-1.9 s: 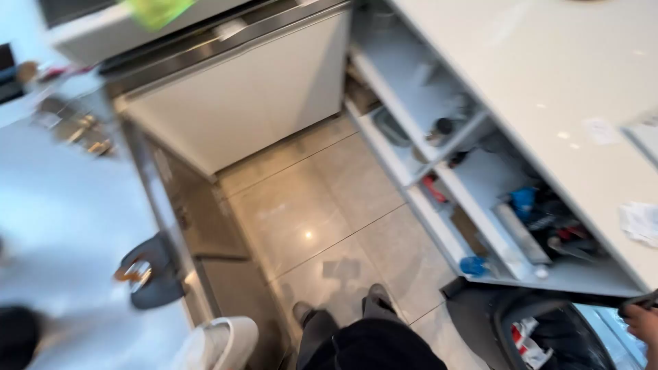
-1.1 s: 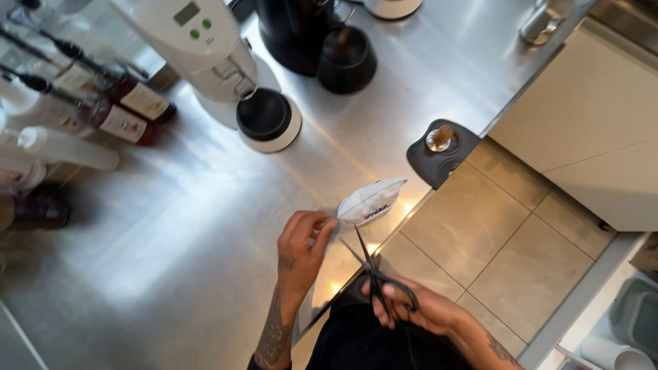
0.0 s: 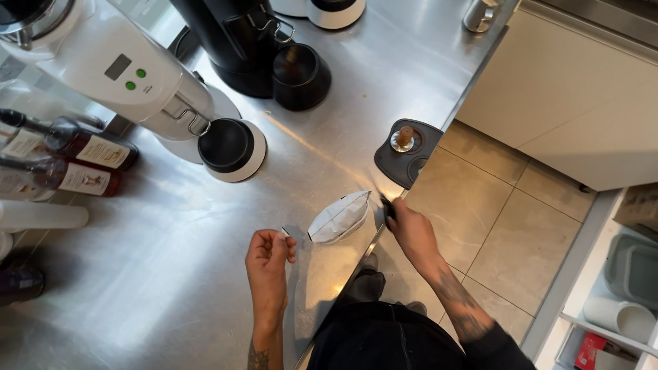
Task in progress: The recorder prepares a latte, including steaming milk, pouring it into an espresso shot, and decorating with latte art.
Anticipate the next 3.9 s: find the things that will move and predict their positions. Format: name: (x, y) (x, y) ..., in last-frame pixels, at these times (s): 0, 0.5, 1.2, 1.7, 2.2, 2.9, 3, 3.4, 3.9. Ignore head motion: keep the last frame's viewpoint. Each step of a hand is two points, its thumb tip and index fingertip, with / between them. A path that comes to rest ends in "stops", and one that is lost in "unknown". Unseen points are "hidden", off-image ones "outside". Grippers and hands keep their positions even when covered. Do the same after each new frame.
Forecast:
white milk pouch: (339, 218) (339, 218) (339, 218) (339, 218) (339, 218) (381, 236) (420, 228) (544, 133) (555, 78)
black-handled scissors: (386, 203) (370, 190) (357, 209) stops
small plastic pouch corner: (285, 232) (334, 260) outside hidden hidden hidden hidden hidden hidden
steel milk pitcher: (479, 14) (479, 14) (479, 14) (479, 14) (479, 14) (479, 14) (479, 14) (479, 14) (445, 49)
left hand: (282, 233)/(285, 237) (325, 260)/(329, 263) outside (417, 356)/(420, 347) (338, 263)/(299, 241) (372, 252)/(357, 216) (401, 248)/(390, 207) (466, 115)/(457, 97) (434, 79)/(437, 90)
right hand: (388, 221)/(397, 202) (387, 201)/(385, 195) outside outside (434, 344)/(437, 315) (386, 260)/(383, 209) (409, 258)/(401, 204) (510, 174)/(513, 133) (531, 118)/(536, 92)

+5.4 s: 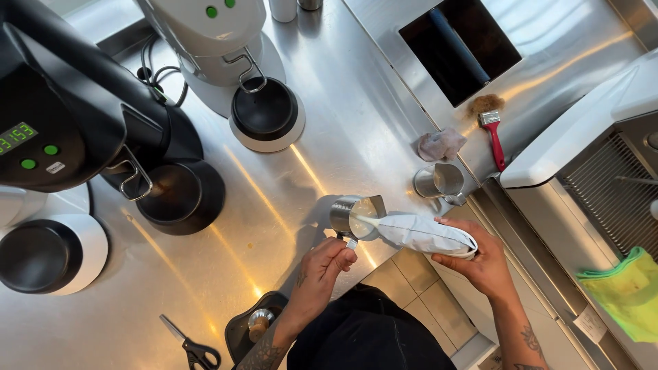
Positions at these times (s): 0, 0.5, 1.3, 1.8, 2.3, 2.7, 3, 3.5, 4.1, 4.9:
white milk pouch: (426, 235) (406, 218) stops
steel milk pitcher: (357, 217) (340, 208) (552, 272) (588, 313) (628, 327) outside outside outside outside outside
left hand: (352, 252)/(350, 261) (335, 246)/(341, 255) (443, 280)/(442, 297) (487, 287)/(483, 301) (511, 303)/(501, 326) (534, 289)/(528, 308) (546, 283)/(532, 302) (539, 274)/(523, 293) (546, 275)/(527, 294) (530, 265)/(517, 281)
right hand: (434, 259)/(442, 221) (406, 244)/(412, 210) (477, 298)/(493, 270) outside/(558, 365) (577, 348)/(576, 324) outside outside outside outside outside

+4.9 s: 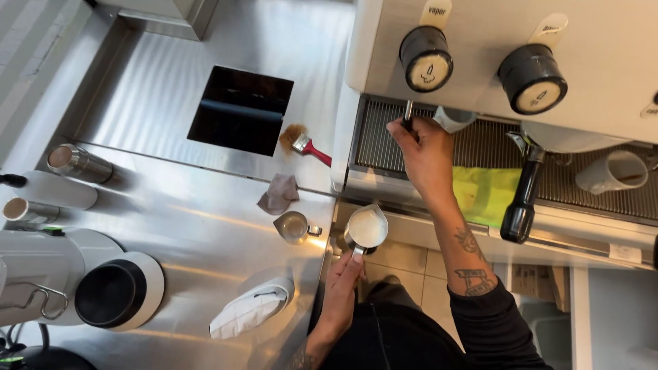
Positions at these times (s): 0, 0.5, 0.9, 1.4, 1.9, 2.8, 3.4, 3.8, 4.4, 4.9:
steel milk pitcher: (366, 227) (363, 234) (335, 256) (280, 327) (249, 350) stops
black steam knob labelled vapor: (426, 59) (426, 59) (426, 59) (426, 59) (426, 59) (426, 59) (426, 59) (396, 76) (382, 71) (383, 70)
steel steam wand with black grip: (407, 121) (404, 164) (402, 148) (384, 148) stops
small glass espresso cup: hidden hidden hidden hidden hidden (438, 250) (370, 236) (368, 233) (365, 227) (364, 220)
left hand: (357, 259)/(363, 276) (357, 260)/(363, 278) (326, 285)/(331, 299) (275, 358)/outside (255, 366)/outside (445, 285)/(423, 227) (386, 256)/(367, 218) (385, 250)/(364, 217) (382, 242)/(362, 212) (380, 234)/(361, 205)
right hand: (391, 132)/(400, 127) (386, 168)/(404, 178) (395, 172)/(404, 153) (530, 180)/(551, 160) (517, 134)/(548, 111) (439, 279)/(433, 224) (361, 141)/(431, 69) (373, 73)/(406, 53) (381, 115)/(356, 65) (387, 114)/(365, 94)

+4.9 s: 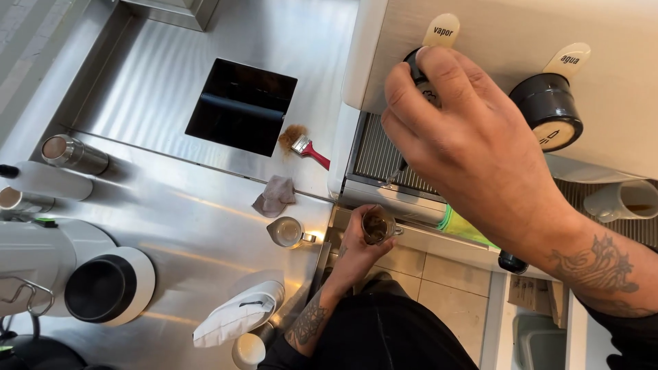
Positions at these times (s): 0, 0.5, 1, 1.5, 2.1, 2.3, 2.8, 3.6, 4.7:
black steam knob labelled vapor: (425, 76) (426, 79) (426, 79) (422, 81) (418, 82) (415, 83) stops
steel steam wand with black grip: (403, 162) (403, 162) (409, 171) (390, 191) stops
right hand: (426, 126)/(404, 103) (417, 150)/(440, 124) (405, 176)/(404, 175) (397, 104)/(412, 56) (424, 113)/(403, 63) (422, 117)/(397, 65) (421, 119)/(393, 66) stops

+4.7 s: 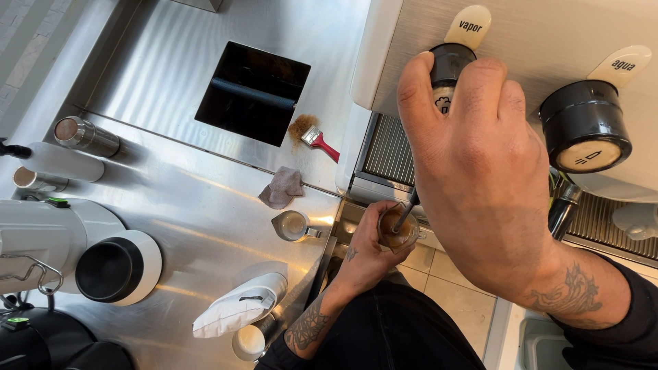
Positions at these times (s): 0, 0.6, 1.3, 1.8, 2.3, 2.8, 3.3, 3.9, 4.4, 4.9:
black steam knob labelled vapor: (448, 76) (448, 76) (446, 77) (446, 78) (446, 77) (448, 76) (450, 74) (436, 76) (505, 82) (505, 82)
steel steam wand with black grip: (413, 197) (413, 197) (413, 197) (413, 197) (413, 197) (413, 197) (413, 197) (413, 197) (426, 175) (421, 178)
right hand: (457, 119)/(429, 56) (458, 120)/(427, 57) (459, 113)/(428, 57) (458, 112)/(427, 57) (458, 113)/(428, 57) (460, 112)/(429, 55) (459, 111)/(433, 53) (442, 102)/(448, 49) (437, 164)/(455, 166) (413, 179)/(441, 188)

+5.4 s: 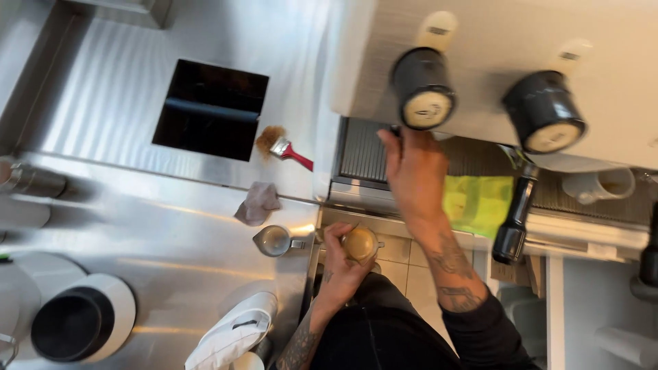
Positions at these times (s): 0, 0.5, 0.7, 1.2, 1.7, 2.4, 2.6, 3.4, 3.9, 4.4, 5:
steel milk pitcher: (250, 361) (250, 361) (250, 361) (250, 361) (250, 361) (250, 361) (250, 361) (301, 346) (345, 260) (354, 246) (351, 246)
black steam knob labelled vapor: (423, 88) (423, 88) (423, 88) (423, 88) (423, 88) (423, 88) (423, 88) (423, 88) (423, 88) (416, 82) (390, 94)
steel steam wand with black grip: (396, 132) hidden hidden hidden hidden (428, 151) (428, 151) (416, 143) (390, 174) (374, 183) (374, 183)
small glass espresso cup: (359, 244) (406, 208) (428, 187) hidden hidden hidden (509, 157) (509, 157) (509, 157) hidden hidden
left hand: (375, 256)/(351, 226) (414, 229)/(397, 191) (435, 206)/(414, 176) (440, 196)/(439, 190) (447, 188)/(443, 179) (381, 303)/(361, 297) (316, 361)/outside outside (344, 291)/(351, 303) (350, 276)/(354, 289) (348, 275)/(352, 287)
right hand: (386, 139)/(403, 143) (470, 264)/(472, 250) (563, 291)/(564, 283) outside (571, 290)/(586, 285) (446, 258)/(440, 240) (412, 249)/(407, 231) (411, 139)/(407, 134) (381, 178)/(382, 168) (371, 110)/(428, 57) (398, 133)/(376, 119)

